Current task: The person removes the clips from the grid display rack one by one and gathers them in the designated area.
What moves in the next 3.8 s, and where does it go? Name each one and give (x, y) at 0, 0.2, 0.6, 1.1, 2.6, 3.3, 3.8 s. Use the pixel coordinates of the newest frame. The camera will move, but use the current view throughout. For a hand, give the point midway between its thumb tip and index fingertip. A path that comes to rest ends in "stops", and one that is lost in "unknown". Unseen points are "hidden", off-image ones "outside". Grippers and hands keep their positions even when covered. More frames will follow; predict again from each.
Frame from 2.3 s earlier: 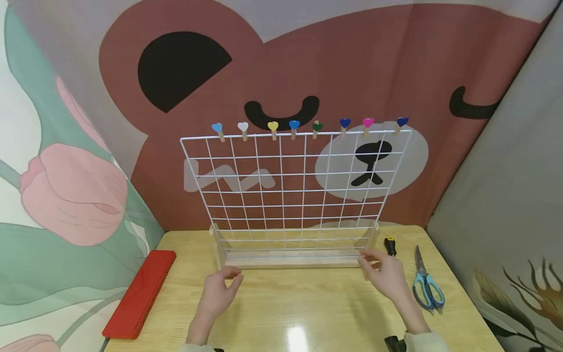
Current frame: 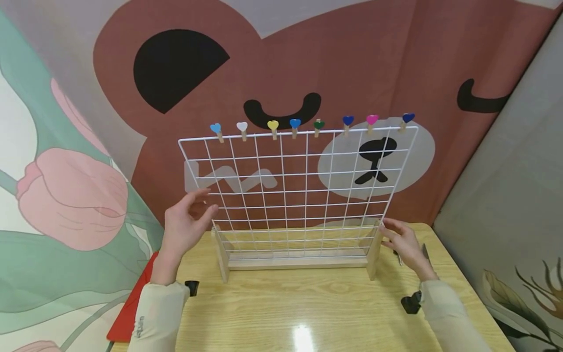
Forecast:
left hand: (215, 201) (214, 185) (216, 173) (215, 155) (213, 125) (221, 126) (223, 126)

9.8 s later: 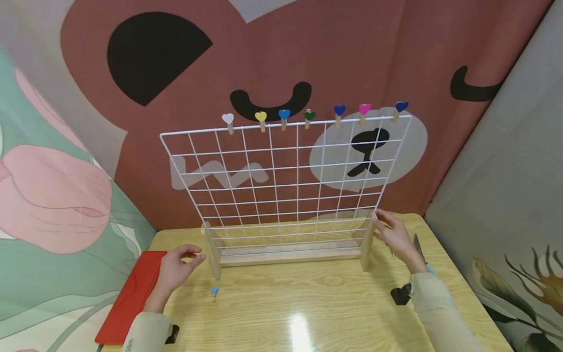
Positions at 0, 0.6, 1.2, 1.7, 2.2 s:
left hand: (204, 254) (207, 217) (218, 174) (230, 148) (229, 127)

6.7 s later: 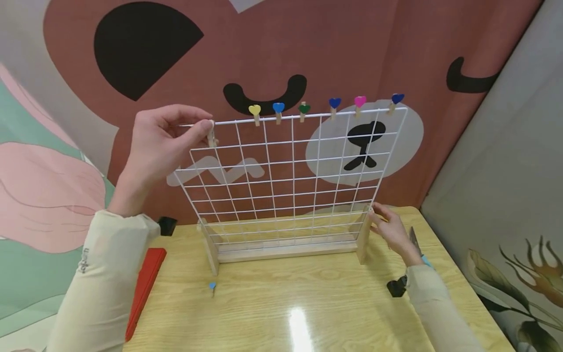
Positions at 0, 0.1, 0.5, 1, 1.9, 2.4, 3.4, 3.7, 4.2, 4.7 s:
white heart clip: (212, 136) (204, 133) (184, 143) (163, 170) (191, 266) (192, 286) (198, 290) (201, 290) stops
left hand: (211, 122) (205, 120) (187, 128) (178, 157) (198, 257) (199, 276) (203, 285) (205, 285) (205, 285) (197, 271)

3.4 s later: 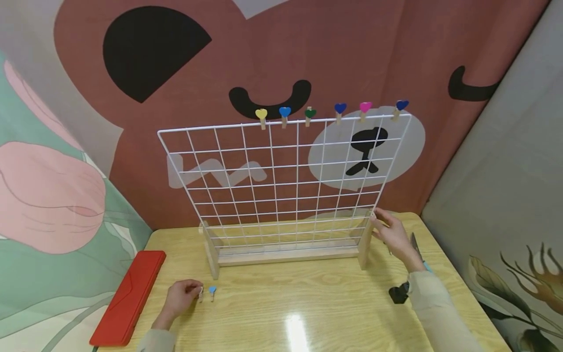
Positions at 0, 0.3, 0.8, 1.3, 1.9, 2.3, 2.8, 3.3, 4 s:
left hand: (203, 288) (205, 288) (206, 288) (198, 273) (203, 229) (207, 196) (220, 167) (231, 148) (240, 126)

